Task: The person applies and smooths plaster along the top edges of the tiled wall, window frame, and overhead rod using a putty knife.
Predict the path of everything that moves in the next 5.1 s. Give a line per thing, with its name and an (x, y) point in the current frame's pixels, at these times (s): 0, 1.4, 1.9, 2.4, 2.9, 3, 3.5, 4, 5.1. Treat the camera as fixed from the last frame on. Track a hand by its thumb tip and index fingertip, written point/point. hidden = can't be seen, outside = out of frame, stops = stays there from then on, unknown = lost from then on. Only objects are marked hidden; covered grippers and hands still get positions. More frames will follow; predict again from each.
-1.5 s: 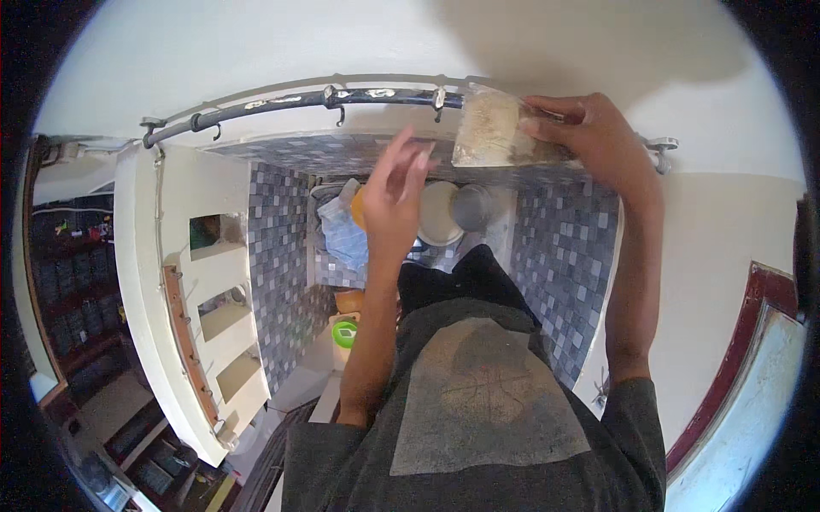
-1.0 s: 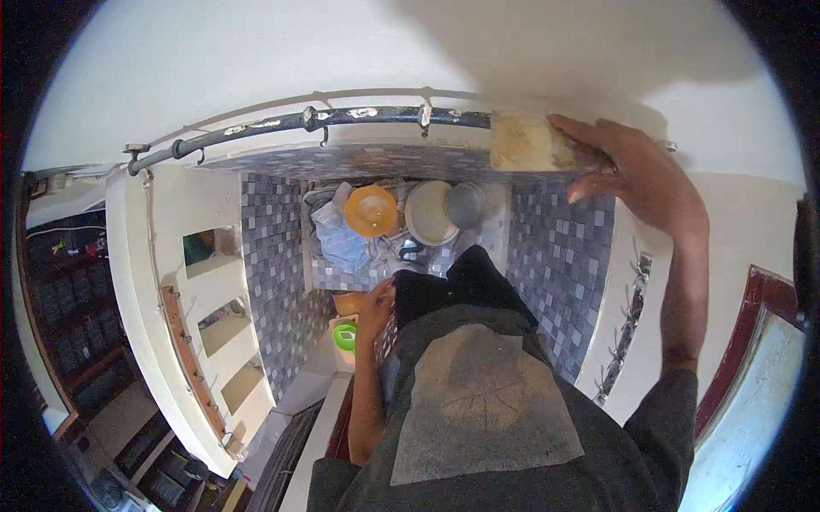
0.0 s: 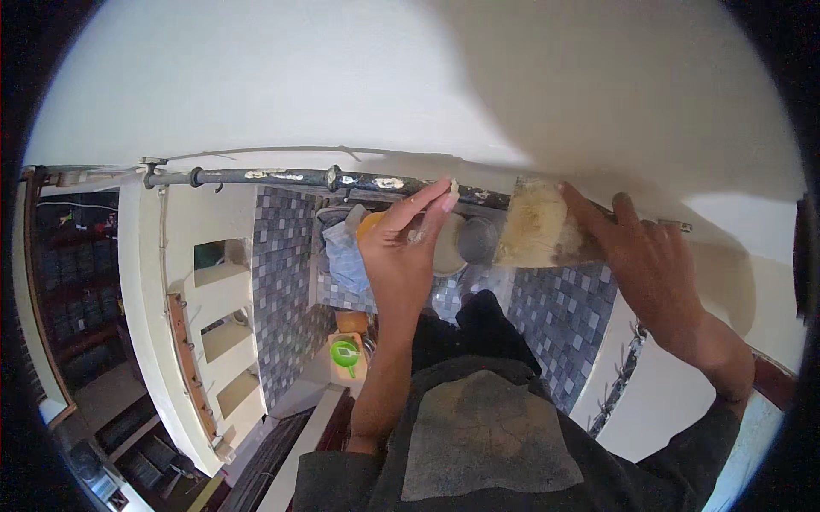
plaster-covered putty knife: (553, 228) (525, 234) (516, 237) (511, 231) (506, 226) (504, 226) (509, 229) (508, 231) (502, 233)
left hand: (449, 201)/(437, 177) (453, 214)/(446, 197) (452, 219)/(431, 197) (443, 208)/(443, 172) (438, 200)/(440, 178) (437, 198)/(439, 176) (441, 195)/(445, 183) (443, 192)/(448, 184) (442, 193)/(450, 180)
right hand: (595, 229)/(569, 183) (544, 264)/(550, 247) (526, 266)/(539, 244) (519, 262)/(531, 239) (499, 263)/(517, 241) (497, 263)/(519, 242) (515, 258)/(528, 234) (508, 263)/(524, 242) (489, 262)/(515, 237)

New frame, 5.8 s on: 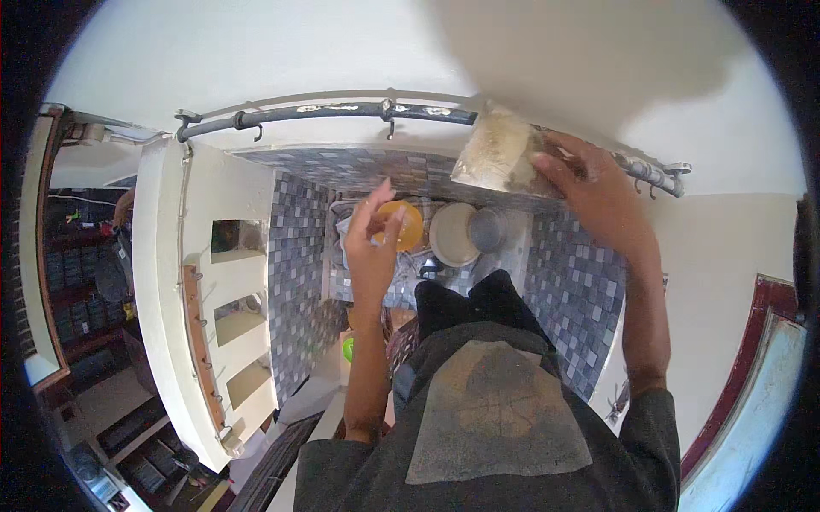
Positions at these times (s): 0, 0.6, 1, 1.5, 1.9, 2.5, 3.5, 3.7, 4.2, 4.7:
plaster-covered putty knife: (515, 156) (483, 136) (508, 142) (458, 112) (475, 128) (473, 135) (456, 139) (476, 135) (451, 142) (425, 130)
left hand: (398, 213)/(387, 186) (423, 298)/(416, 274) (417, 323)/(413, 311) (416, 333)/(416, 325) (418, 336)/(417, 329) stops
right hand: (540, 157)/(553, 132) (508, 167)/(515, 108) (523, 162)/(512, 114) (490, 136)/(489, 104) (498, 152)/(500, 116) (495, 169)/(485, 117) (485, 180)/(477, 112) (485, 174)/(480, 110) (466, 169)/(452, 110) (458, 167)/(448, 107)

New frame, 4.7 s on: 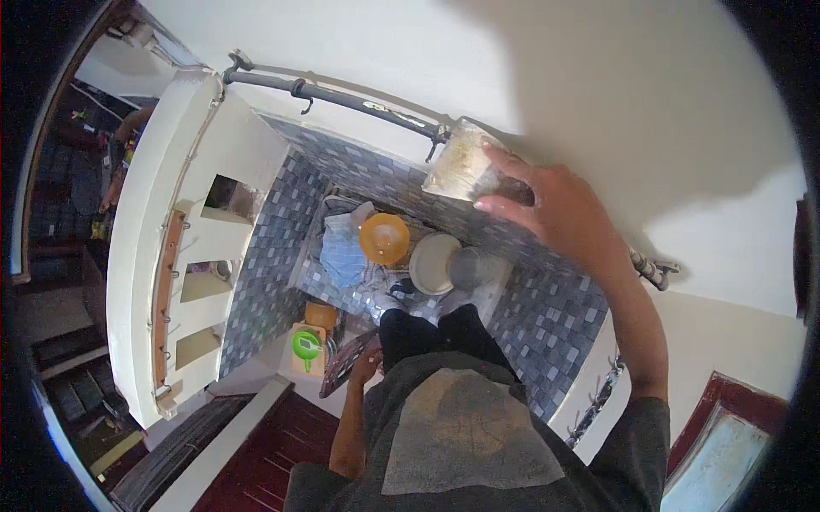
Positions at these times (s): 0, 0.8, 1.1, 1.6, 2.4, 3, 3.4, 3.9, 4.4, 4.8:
plaster-covered putty knife: (477, 170) (498, 192) (508, 194) (473, 156) (513, 192) (503, 189) (523, 203) (483, 187) (612, 299) (628, 292)
left hand: (376, 354)/(377, 347) (374, 356)/(372, 348) (371, 362)/(371, 354) (372, 349)/(372, 343) (379, 351)/(378, 344) (373, 358)/(374, 351) (371, 355)/(372, 347) (372, 351)/(372, 344) (364, 351)/(367, 343) (364, 338)/(366, 333)
right hand: (496, 215)/(502, 157) (488, 225)/(495, 155) (503, 220)/(507, 161) (499, 197)/(503, 147) (530, 233)/(535, 177) (516, 237)/(522, 177) (523, 235)/(530, 176) (493, 233)/(501, 168) (627, 303)/(627, 299) (647, 284)/(640, 285)

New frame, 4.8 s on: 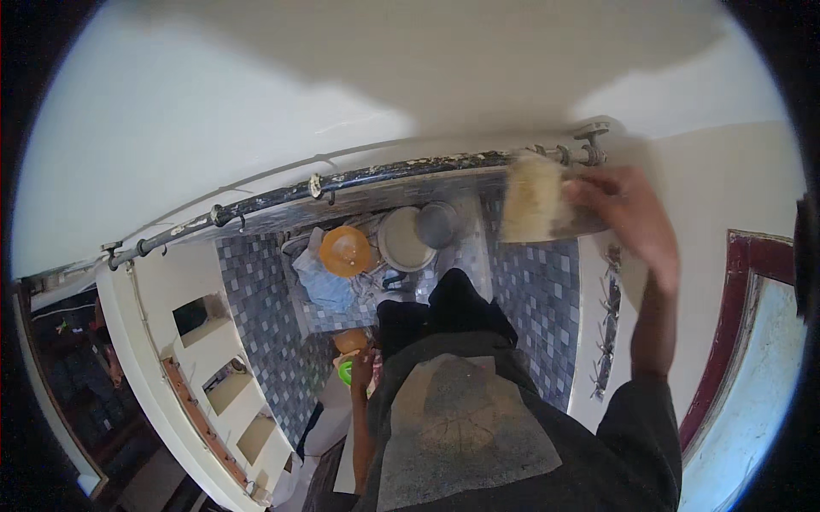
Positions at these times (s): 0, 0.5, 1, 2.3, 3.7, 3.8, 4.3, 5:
plaster-covered putty knife: (551, 201) (534, 169) (577, 174) (548, 157) (529, 153) (558, 156) (476, 152) (469, 157)
left hand: (370, 350)/(372, 344) (378, 355)/(381, 348) (382, 353)/(381, 345) (380, 361)/(379, 351) (381, 362)/(381, 351) (381, 363)/(380, 352) (377, 359)/(378, 351) (377, 357)/(377, 349)
right hand: (568, 181)/(569, 180) (562, 152)/(579, 162) (585, 154)/(597, 164) (583, 189)/(566, 144) (555, 168)/(540, 147) (582, 166)/(559, 140) (536, 155)/(503, 132) (528, 162)/(483, 137)

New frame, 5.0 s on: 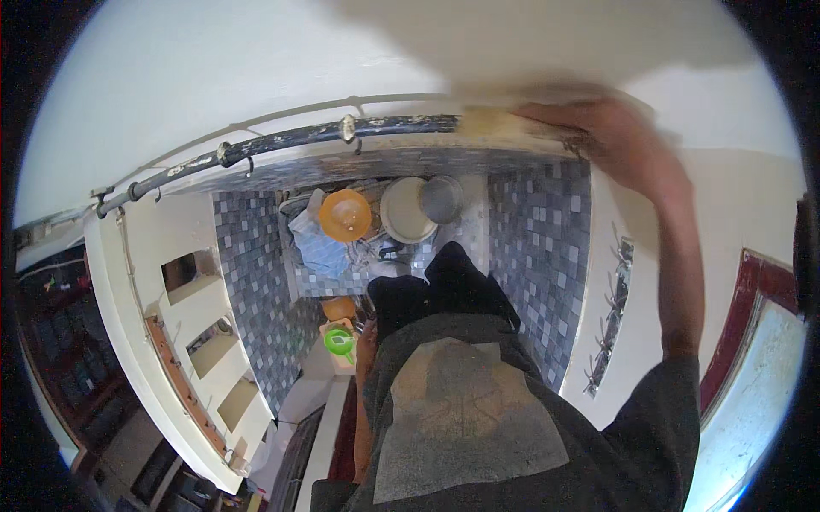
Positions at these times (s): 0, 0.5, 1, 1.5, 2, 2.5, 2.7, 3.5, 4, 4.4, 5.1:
plaster-covered putty knife: (509, 127) (596, 179) (545, 152) (600, 158) (527, 140) (498, 133) (499, 129) (403, 111) (418, 144) (423, 150) (534, 167)
left hand: (370, 329)/(371, 321) (369, 327)/(371, 319) (373, 327)/(374, 318) (373, 329)/(374, 320) (383, 342)/(381, 329) (379, 331)/(378, 321) stops
right hand: (567, 141)/(527, 108) (609, 212)/(603, 154) (579, 185)/(568, 132) (602, 180)/(588, 132) (555, 172)/(534, 117) (530, 159)/(511, 112) (514, 153)/(501, 109) (446, 121)/(460, 107) (469, 183)/(463, 112) (458, 182)/(449, 111) (555, 204)/(544, 137)

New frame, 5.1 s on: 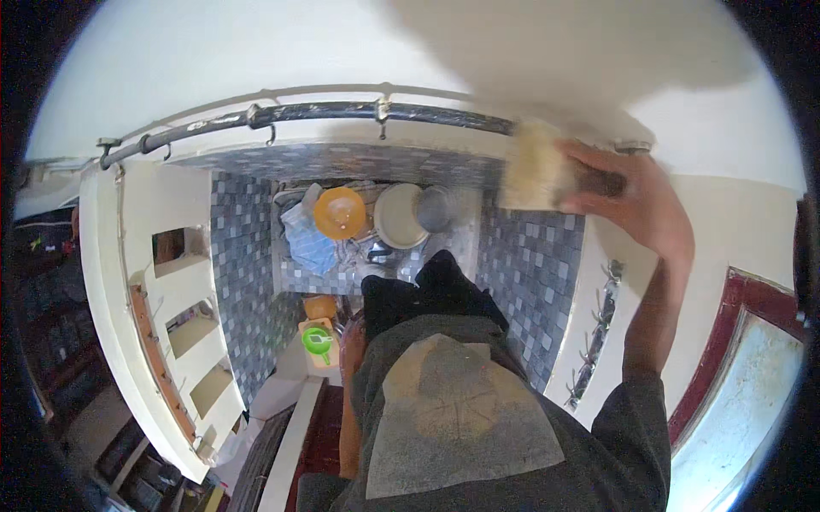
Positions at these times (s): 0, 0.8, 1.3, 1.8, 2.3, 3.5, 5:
plaster-covered putty knife: (551, 172) (597, 187) (596, 180) (566, 177) (490, 154) (388, 125) (283, 125)
left hand: (363, 327)/(364, 317) (354, 323)/(354, 316) (360, 321)/(360, 315) (372, 318)/(371, 310) (372, 324)/(369, 318) (330, 320)/(335, 313) (339, 330)/(340, 322)
right hand: (567, 206)/(562, 145) (617, 192)/(619, 190) (616, 184)/(618, 182) (584, 181)/(588, 181) (500, 157)/(519, 157) (389, 103)/(424, 110) (284, 104)/(323, 100)

